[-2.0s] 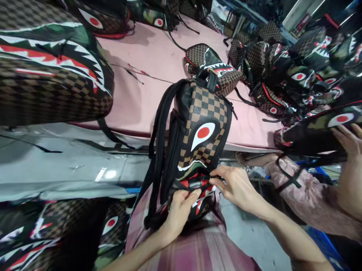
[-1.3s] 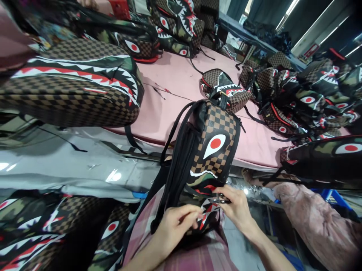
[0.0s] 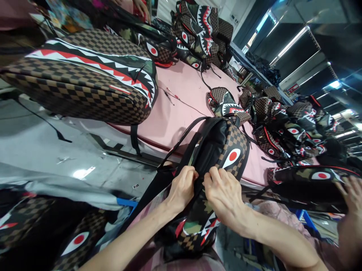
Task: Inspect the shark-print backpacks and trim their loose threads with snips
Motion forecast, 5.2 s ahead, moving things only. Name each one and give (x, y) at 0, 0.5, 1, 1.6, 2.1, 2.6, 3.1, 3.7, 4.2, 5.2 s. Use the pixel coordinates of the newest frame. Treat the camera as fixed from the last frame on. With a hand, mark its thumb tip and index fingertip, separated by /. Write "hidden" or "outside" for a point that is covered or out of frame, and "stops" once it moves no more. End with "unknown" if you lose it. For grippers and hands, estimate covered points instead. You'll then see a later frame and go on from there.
checkered shark-print backpack: (208, 187) (205, 187) (214, 182) (231, 184) (266, 151) (254, 146) (248, 143) (253, 150) (251, 151) (267, 162)
small thread snips: (214, 183) (215, 183) (230, 195) (261, 195) (319, 151) (297, 151) (299, 145) (308, 148) (309, 149) (282, 147)
left hand: (190, 177)/(196, 179) (166, 161)/(171, 170) (194, 141)/(192, 140) (243, 125)/(246, 141) (308, 185)/(296, 172) (262, 171)/(264, 155) (231, 134)/(235, 121) (261, 135)/(246, 144) (263, 121)/(262, 120) (279, 128)/(265, 135)
right hand: (213, 183)/(209, 184) (217, 181)/(218, 180) (227, 200)/(225, 189) (255, 190)/(255, 179) (313, 146)/(302, 137) (291, 141)/(288, 132) (292, 138)/(290, 130) (300, 139)/(295, 134) (302, 140)/(295, 135) (288, 155)/(291, 153)

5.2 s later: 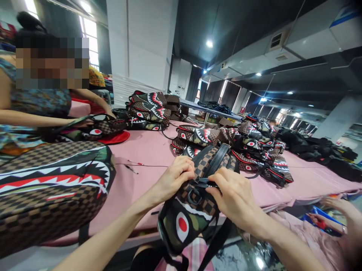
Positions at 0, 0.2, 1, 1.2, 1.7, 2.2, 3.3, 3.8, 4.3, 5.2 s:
checkered shark-print backpack: (195, 202) (194, 204) (203, 198) (206, 198) (215, 191) (223, 185) (223, 187) (224, 188) (215, 193) (210, 192)
small thread snips: (204, 183) (203, 187) (227, 180) (234, 184) (245, 160) (244, 191) (255, 195) (258, 193) hidden hidden
left hand: (194, 172)/(189, 181) (193, 173)/(189, 182) (187, 197)/(184, 172) (186, 193)/(182, 169) (218, 177)/(216, 161) (206, 174)/(216, 164) (214, 186)/(223, 171) (221, 176)/(217, 169) (228, 189)/(226, 170) (225, 185)/(201, 186)
right hand: (210, 186)/(210, 184) (207, 188)/(208, 190) (225, 182)/(229, 173) (234, 185)/(229, 181) (250, 165)/(244, 163) (243, 181)/(240, 183) (245, 191)/(243, 183) (250, 185)/(244, 183) (221, 167)/(212, 165) (210, 151)/(216, 157)

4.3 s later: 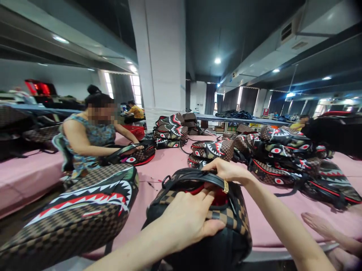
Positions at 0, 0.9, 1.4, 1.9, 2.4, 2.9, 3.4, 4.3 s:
checkered shark-print backpack: (198, 226) (195, 222) (194, 216) (196, 213) (200, 215) (197, 225) outside (190, 257)
small thread snips: hidden hidden (252, 204) (244, 196) (239, 191) (240, 195) (231, 189) (219, 230)
left hand: (219, 220)/(218, 192) (211, 214)/(185, 213) (211, 177)/(193, 183) (165, 169)/(171, 177) (202, 207)/(204, 206) (198, 216)/(200, 210) (193, 185)/(199, 186) (183, 222)/(192, 231)
right hand: (205, 190)/(199, 186) (202, 167)/(211, 174) (239, 201)/(239, 213) (222, 192)/(221, 190) (225, 190)/(227, 194) (226, 197)/(228, 199) (219, 185)/(217, 188) (211, 226)/(216, 233)

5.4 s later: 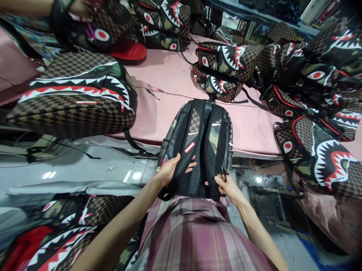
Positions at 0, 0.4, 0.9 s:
checkered shark-print backpack: (198, 151) (197, 151) (202, 137)
small thread snips: (223, 175) (228, 175) (238, 128)
left hand: (181, 153)/(192, 154) (184, 150)/(189, 150) (184, 111)/(181, 97)
right hand: (215, 176)/(219, 183) (219, 173)/(218, 178) (230, 125)/(235, 120)

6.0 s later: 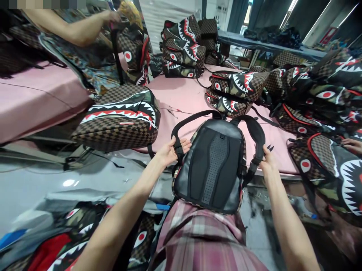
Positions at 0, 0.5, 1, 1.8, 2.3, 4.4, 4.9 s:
checkered shark-print backpack: (212, 164) (209, 163) (210, 165) (214, 165) (213, 165) (211, 175) (213, 174)
small thread snips: (269, 148) (265, 151) (268, 156) (263, 157) (201, 167) (228, 165) (231, 160)
left hand: (175, 138)/(185, 139) (175, 142)/(183, 141) (172, 150)/(179, 147) (185, 160)/(188, 156) (186, 163)/(189, 159) (217, 153)/(219, 153) (225, 150)/(223, 153)
right hand: (262, 144)/(260, 145) (260, 147)/(258, 146) (262, 147)/(258, 147) (259, 154)/(259, 150) (199, 168)/(198, 164) (231, 162)/(227, 162) (232, 157)/(228, 157)

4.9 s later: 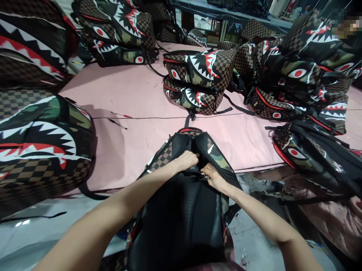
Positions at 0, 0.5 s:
small thread snips: (204, 178) (200, 156)
right hand: (204, 175)/(199, 175) (203, 157)/(201, 156)

